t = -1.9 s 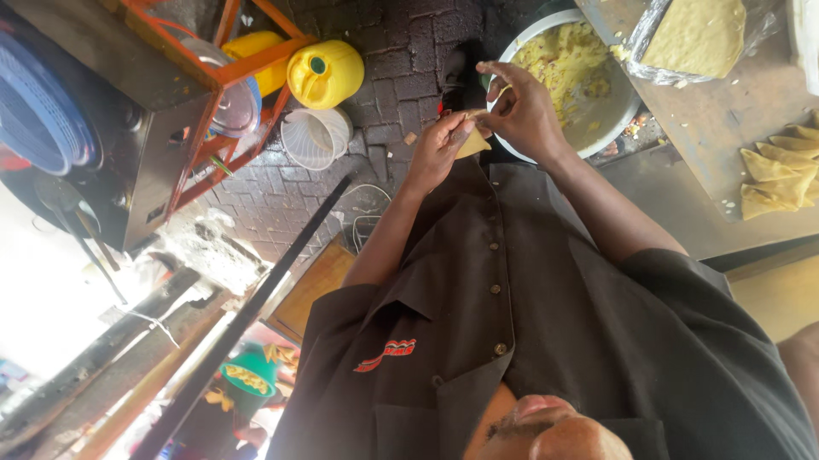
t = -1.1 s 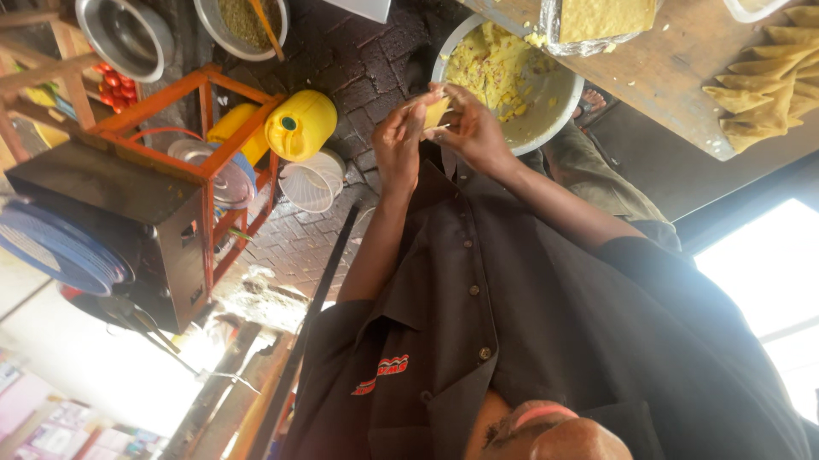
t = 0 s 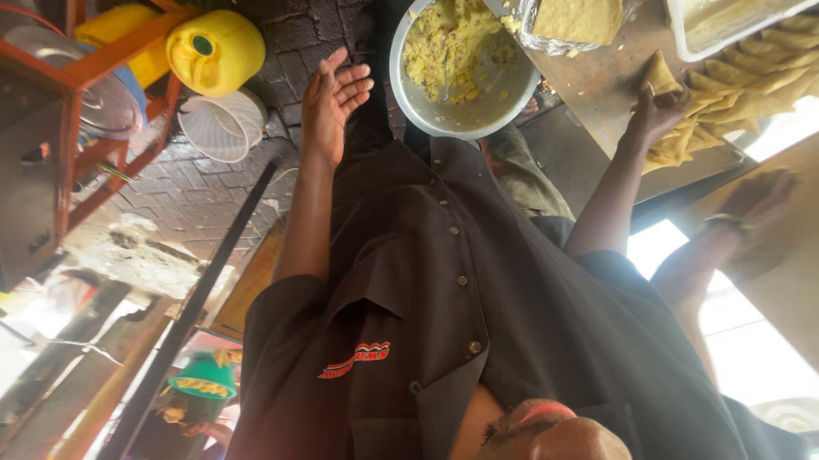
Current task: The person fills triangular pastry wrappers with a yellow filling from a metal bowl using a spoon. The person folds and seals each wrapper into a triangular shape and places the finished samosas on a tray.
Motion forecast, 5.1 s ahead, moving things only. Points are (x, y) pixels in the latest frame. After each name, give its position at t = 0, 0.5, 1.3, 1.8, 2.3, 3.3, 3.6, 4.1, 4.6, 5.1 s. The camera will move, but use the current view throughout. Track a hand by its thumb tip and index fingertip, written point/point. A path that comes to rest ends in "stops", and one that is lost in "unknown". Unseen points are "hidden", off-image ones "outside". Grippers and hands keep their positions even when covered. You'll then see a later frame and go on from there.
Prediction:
folded triangular samosa: (660, 74) (709, 76) stops
triangular samosa pastry wrapper: hidden hidden (388, 114) (381, 111) (373, 99) (351, 93) (363, 92) (485, 81) (468, 124) (418, 70)
metal spoon: (445, 84) (445, 84) (445, 84) (445, 84) (445, 84) (452, 55) (452, 58) (533, 118) (461, 219) (420, 158)
left hand: (321, 67)/(343, 50) (365, 89)/(383, 77) (356, 110)/(373, 95) (374, 128)/(365, 100) (401, 102)/(388, 93) (382, 80)/(356, 72) (390, 88)/(362, 74) (500, 108)/(478, 69) (494, 149)/(470, 95) (421, 85)/(407, 70)

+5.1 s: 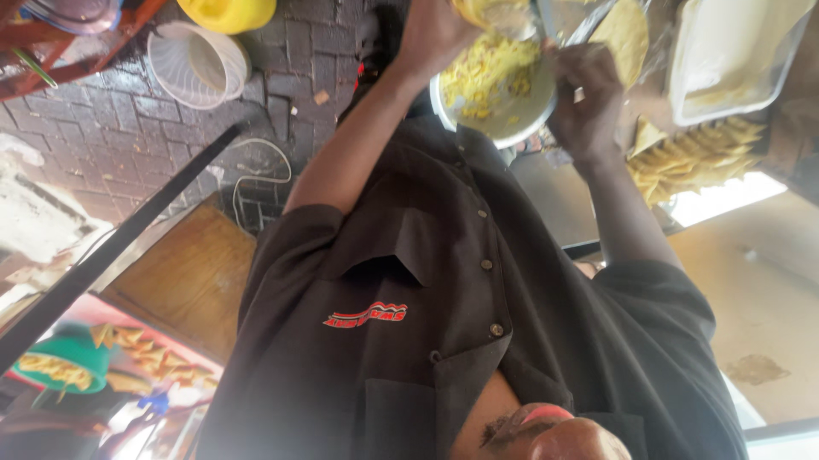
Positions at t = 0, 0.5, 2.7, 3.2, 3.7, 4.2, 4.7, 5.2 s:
triangular samosa pastry wrapper: (486, 11) outside outside (439, 7) (459, 14) (468, 19) (470, 17) (479, 13)
metal spoon: (535, 33) (521, 54) hidden hidden hidden hidden hidden hidden
left hand: (483, 27)/(474, 9) outside outside outside (461, 14)/outside (483, 23)/outside (485, 38)/(477, 8) (483, 38)/(482, 1)
right hand: (558, 68)/(553, 60) (510, 67)/(511, 60) unknown

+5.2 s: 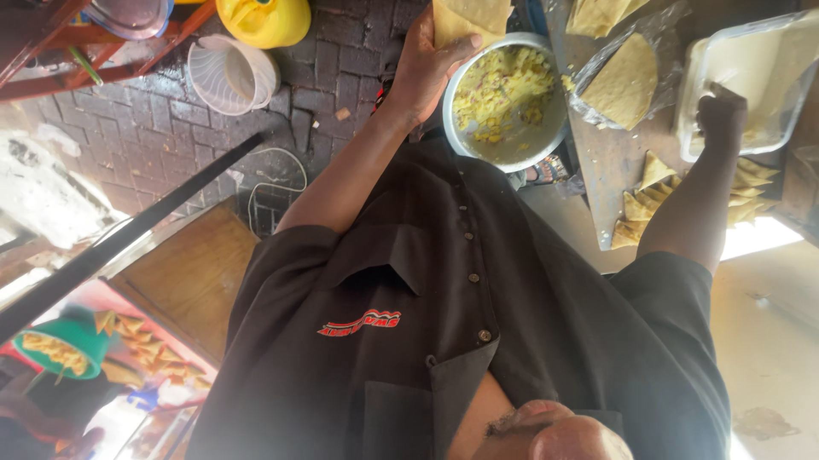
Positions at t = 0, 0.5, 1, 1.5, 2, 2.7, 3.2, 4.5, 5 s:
triangular samosa pastry wrapper: (470, 19) (449, 18) (471, 11) (468, 2) outside outside outside outside (460, 0)
left hand: (473, 42)/(473, 8) (456, 45)/outside (461, 33)/(476, 6) (457, 23)/outside (454, 24)/outside (441, 23)/outside (434, 10)/outside outside (468, 7)/outside
right hand: (709, 102)/(717, 75) (714, 102)/(708, 76) (510, 86)/(499, 27) (525, 69)/(513, 30) (515, 16)/outside (485, 26)/outside (482, 15)/outside outside outside

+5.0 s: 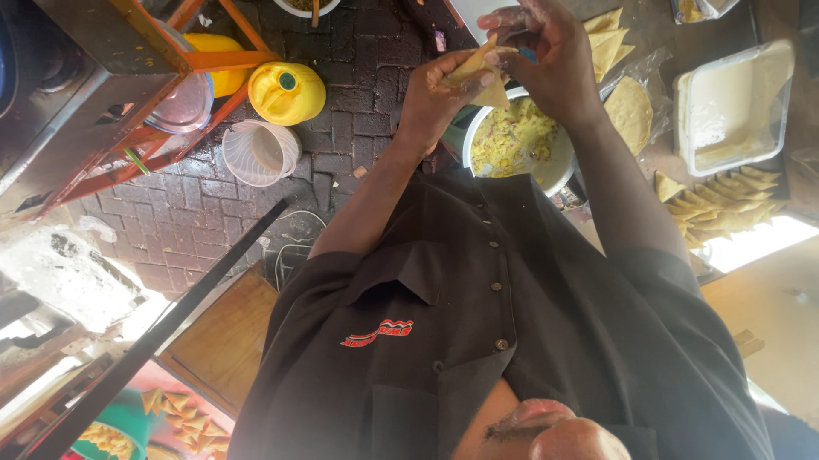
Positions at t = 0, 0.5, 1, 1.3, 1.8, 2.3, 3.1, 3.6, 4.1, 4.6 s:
triangular samosa pastry wrapper: (481, 74) (475, 42) (473, 21) (488, 23) (517, 52) (533, 103) (659, 104) (657, 91) (656, 78) (656, 78)
triangular samosa pastry wrapper: hidden hidden hidden hidden hidden hidden hidden (595, 26) (595, 16) (499, 44)
left hand: (488, 78)/(489, 54) (473, 57)/(471, 24) (477, 55)/(470, 25) (475, 53)/(482, 38) (506, 82)/(498, 20) (515, 115)/(517, 86) (519, 92)/(509, 56) (458, 107)/(453, 89) (445, 101)/(442, 86) (472, 30)/(481, 23)
right hand: (499, 53)/(502, 7) (521, 8)/outside (496, 58)/(522, 1) (506, 65)/(517, 18) (505, 46)/(514, 7) (543, 80)/(548, 57) (656, 109)/(665, 98) (657, 102)/(685, 86) (614, 4)/(617, 6) (509, 33)/(509, 26)

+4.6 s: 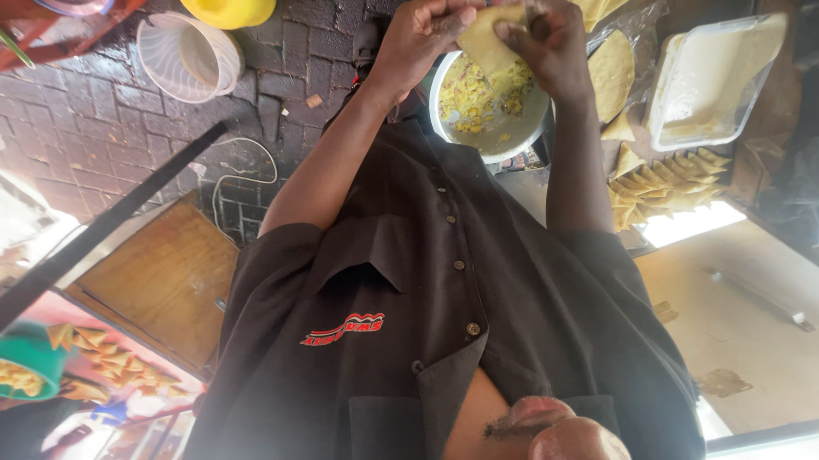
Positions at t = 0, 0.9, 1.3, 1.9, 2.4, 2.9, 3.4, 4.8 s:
triangular samosa pastry wrapper: (493, 37) (454, 27) (444, 37) (442, 47) (436, 50) (425, 62) (417, 56) (510, 57)
metal spoon: hidden hidden (516, 84) (504, 84) (497, 85) (511, 81) (490, 83) (524, 83)
left hand: (466, 17)/(477, 6) (485, 52)/(475, 19) (489, 51)/(466, 21) (481, 59)/(458, 28) (471, 62)/(448, 31) (461, 73)/(440, 49) (450, 71)/(427, 45) (512, 76)/(515, 36)
right hand: (507, 27)/(508, 18) (501, 46)/(495, 39) (514, 91)/(515, 82) (509, 89)/(508, 80) (491, 71)/(492, 66) (509, 68)/(515, 54) (489, 86)/(485, 72) (563, 133)/(552, 115)

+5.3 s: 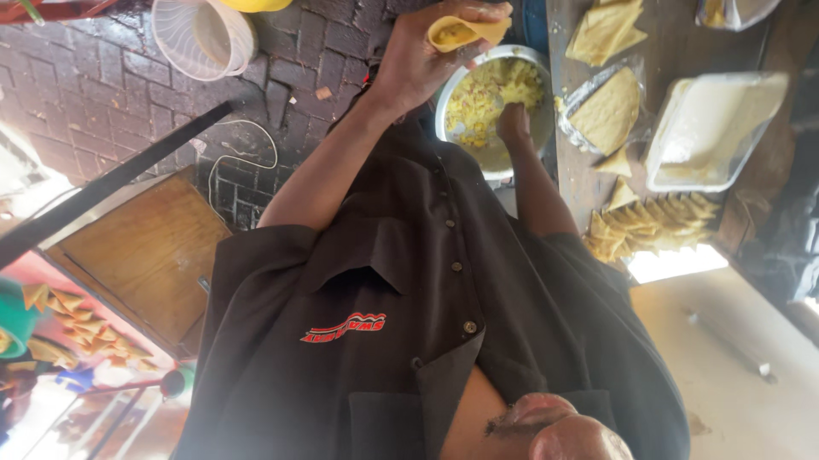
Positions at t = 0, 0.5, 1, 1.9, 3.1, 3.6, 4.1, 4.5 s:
triangular samosa pastry wrapper: (466, 32) (481, 26) (481, 35) (462, 81) (455, 65) (438, 77) (459, 55) (492, 57)
left hand: (487, 51)/(494, 17) (497, 56)/(488, 8) (476, 75)/(487, 13) (480, 86)/(482, 82) (467, 86)/(467, 62) (447, 86)/(452, 58) (470, 65)/(472, 37) (482, 78)/(501, 46)
right hand: (500, 110)/(502, 107) (524, 69)/(520, 66) (464, 68)/(469, 52) (452, 54)/(455, 29) (481, 84)/(500, 69) (657, 95)/(669, 76) (651, 138)/(639, 130) (589, 125)/(585, 93)

